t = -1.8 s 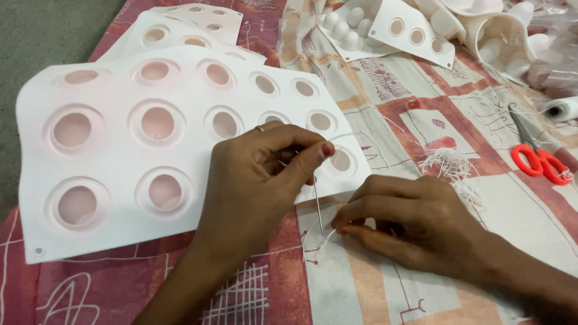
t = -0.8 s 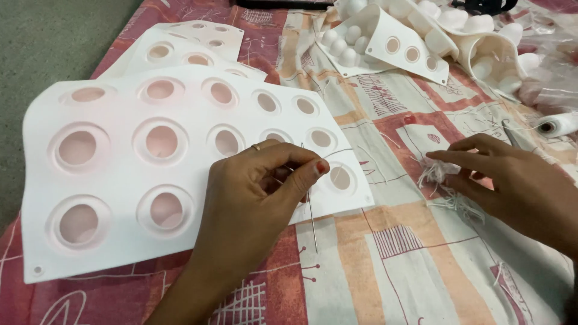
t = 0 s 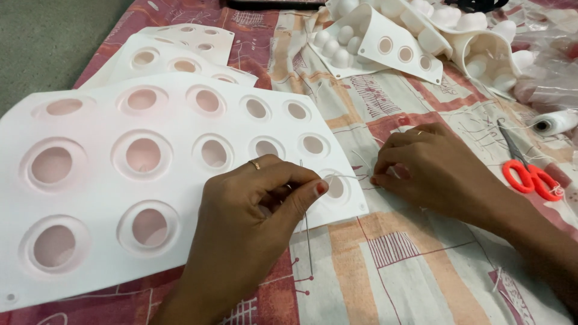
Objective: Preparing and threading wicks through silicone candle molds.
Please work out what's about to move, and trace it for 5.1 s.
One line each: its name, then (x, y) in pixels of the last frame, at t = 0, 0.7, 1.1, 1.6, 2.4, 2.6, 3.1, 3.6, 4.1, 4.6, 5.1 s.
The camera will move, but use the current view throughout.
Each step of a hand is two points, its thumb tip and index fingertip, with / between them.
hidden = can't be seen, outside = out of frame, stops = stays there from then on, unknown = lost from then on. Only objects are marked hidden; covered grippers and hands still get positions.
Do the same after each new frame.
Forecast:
long metal needle: (306, 221) (318, 242) (320, 249) (316, 252) (303, 212) (294, 203) (313, 220) (288, 224) (300, 220) (308, 235) (314, 248)
white cotton wick: (340, 175) (363, 214) (362, 226) (350, 227) (375, 236) (364, 235) (340, 233) (317, 231) (323, 262) (329, 280) (336, 284)
left hand: (317, 189)/(316, 186) (337, 219)/(335, 212) (342, 236)/(336, 231) (340, 242)/(335, 233) (306, 202)/(311, 157) (293, 213)/(286, 179) (288, 238)/(288, 225) (272, 242)/(271, 225) (290, 235)/(284, 222) (294, 247)/(294, 231) (299, 264)/(299, 247)
right hand: (377, 184)/(377, 170) (398, 212)/(383, 179) (385, 216)/(379, 204) (367, 232)/(361, 216) (419, 228)/(404, 206) (380, 253)/(362, 232) (356, 252)/(353, 242) (335, 219)/(327, 222) (333, 235)/(325, 231) (334, 240)/(323, 235) (337, 242)/(324, 237)

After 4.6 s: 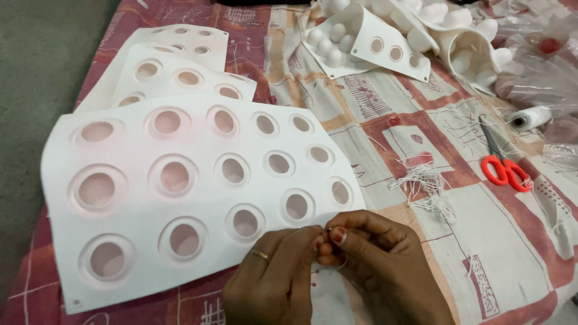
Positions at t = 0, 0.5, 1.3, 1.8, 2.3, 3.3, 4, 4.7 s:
long metal needle: (324, 230) (331, 243) (330, 245) (327, 245) (326, 250) (327, 246) (333, 245) (383, 215)
white cotton wick: (340, 266) (346, 270) (354, 268) (348, 269) (350, 267) (345, 263) (341, 254) (422, 227)
left hand: (312, 241)/(312, 228) (318, 256)/(318, 242) (322, 259)/(324, 245) (318, 259)/(319, 245) (315, 258)/(315, 246) (312, 257)/(315, 243) (313, 262)/(321, 245) (298, 252)/(306, 220)
right hand: (343, 233)/(333, 228) (346, 235)/(334, 230) (352, 232)/(340, 238) (348, 234)/(334, 239) (350, 238)/(334, 230) (347, 238)/(333, 228) (358, 233)/(347, 224) (435, 218)/(430, 212)

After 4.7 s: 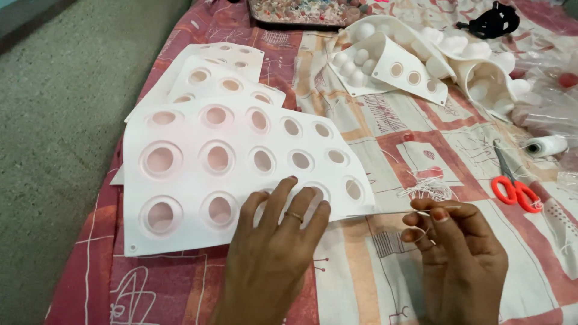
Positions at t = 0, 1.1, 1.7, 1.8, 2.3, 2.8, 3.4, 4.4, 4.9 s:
white silicone candle mold: (246, 167) (233, 162) (231, 164) (229, 164) (225, 167) (226, 168) (250, 163) (237, 149) (243, 161)
long metal needle: (390, 213) (374, 201) (353, 201) (349, 197) (355, 191) (355, 198) (348, 197) (322, 165) hidden
white cotton wick: (426, 226) (425, 226) (371, 226) (363, 222) (370, 217) (369, 219) (369, 240) (365, 242) (357, 240)
left hand: (312, 230)/(322, 201) (306, 152)/(309, 150) (308, 157)/(310, 151) (308, 157)/(310, 151) (313, 153)/(309, 142) (315, 157)/(314, 147) (322, 164)/(324, 156) (316, 172)/(313, 153) (328, 173)/(327, 167)
right hand: (438, 217)/(434, 212) (419, 219)/(420, 215) (373, 227)/(381, 218) (366, 222)/(371, 212) (374, 219)/(372, 206) (368, 217)/(377, 211) (358, 213)/(358, 202) (354, 214)/(346, 211) (348, 213)/(344, 205)

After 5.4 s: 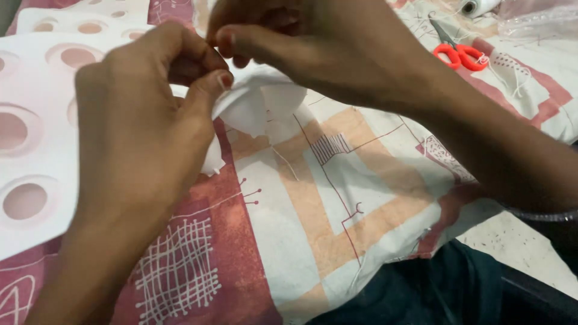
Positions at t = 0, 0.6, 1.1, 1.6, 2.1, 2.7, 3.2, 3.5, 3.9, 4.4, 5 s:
white silicone candle mold: (63, 122) (186, 134) (202, 118) (206, 139) (210, 133) (124, 137) (124, 132) (127, 125) (125, 114) (160, 103) (225, 140)
long metal needle: hidden (234, 102) (253, 101) (250, 120) (254, 102) (260, 95) (262, 87) (270, 81) (276, 71) (329, 65) hidden
white cotton wick: (284, 162) (272, 166) (293, 147) (253, 141) (251, 135) (244, 133) (240, 124) (235, 110) (230, 105) (230, 105) hidden
left hand: (217, 70)/(215, 62) (215, 62)/(205, 53) (246, 156)/(240, 95) (254, 166)/(228, 97) (261, 162)/(236, 95) (268, 158)/(240, 100) (269, 158)/(243, 98) (263, 157)/(246, 98) (245, 130)/(240, 104) (81, 33)/(51, 16) (48, 88)/(99, 127)
right hand: (232, 21)/(221, 16) (237, 111)/(234, 110) (253, 103)/(254, 103) (250, 101)/(251, 106) (258, 91)/(261, 92) (265, 79)/(263, 80) (270, 71)/(268, 70) (279, 49)/(278, 51) (293, 29)/(290, 33) (316, 31)/(319, 51) (318, 81)/(325, 93)

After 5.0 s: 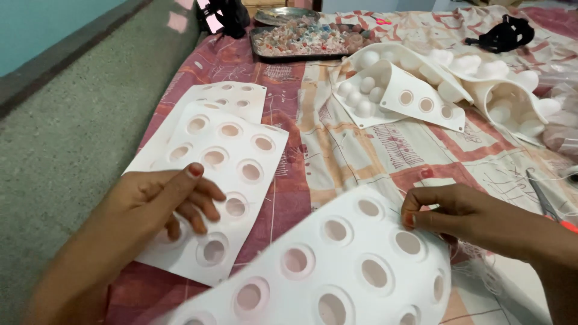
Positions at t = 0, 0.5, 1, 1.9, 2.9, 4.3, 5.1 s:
white silicone candle mold: (330, 280) (326, 277) (322, 277) (277, 257) (312, 266) (320, 221) (320, 221)
white silicone candle mold: (203, 176) (205, 180) (222, 131) (205, 142) stops
long metal needle: hidden hidden hidden hidden (406, 149) hidden (307, 300)
left hand: (195, 179)/(212, 209) (229, 118)/(193, 106) (225, 73)/(192, 49) (281, 167)/(281, 145) (321, 159)/(315, 132) unknown
right hand: (405, 214)/(409, 225) (407, 206)/(406, 214) (401, 205)/(402, 211) (473, 162)/(464, 165) (409, 155)/(403, 155) (497, 245)/(484, 230) (463, 220)/(458, 210)

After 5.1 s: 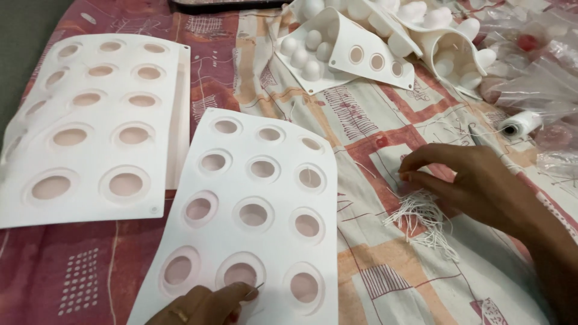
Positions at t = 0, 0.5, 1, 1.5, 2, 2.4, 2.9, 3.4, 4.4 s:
long metal needle: (258, 286) (298, 210) (305, 209) (305, 215) (306, 219) (306, 216) (302, 219) (303, 219) (298, 218)
white cotton wick: (400, 181) (378, 237) (341, 228) (339, 231) (340, 233) (341, 233) (339, 233) (336, 207) (334, 205)
left hand: (236, 322)/(247, 296) (274, 241)/(283, 229) (279, 227)/(287, 215) (286, 231)/(291, 221) (288, 233)/(301, 225) (288, 231)/(297, 218) (281, 235)/(294, 224) (279, 236)/(292, 231) (274, 237)/(290, 231)
right hand: (411, 182)/(406, 171) (381, 201)/(370, 208) (333, 208)/(327, 220) (328, 201)/(322, 213) (328, 202)/(323, 220) (334, 201)/(324, 209) (334, 204)/(326, 210) (336, 202)/(328, 209) (341, 206)/(330, 202)

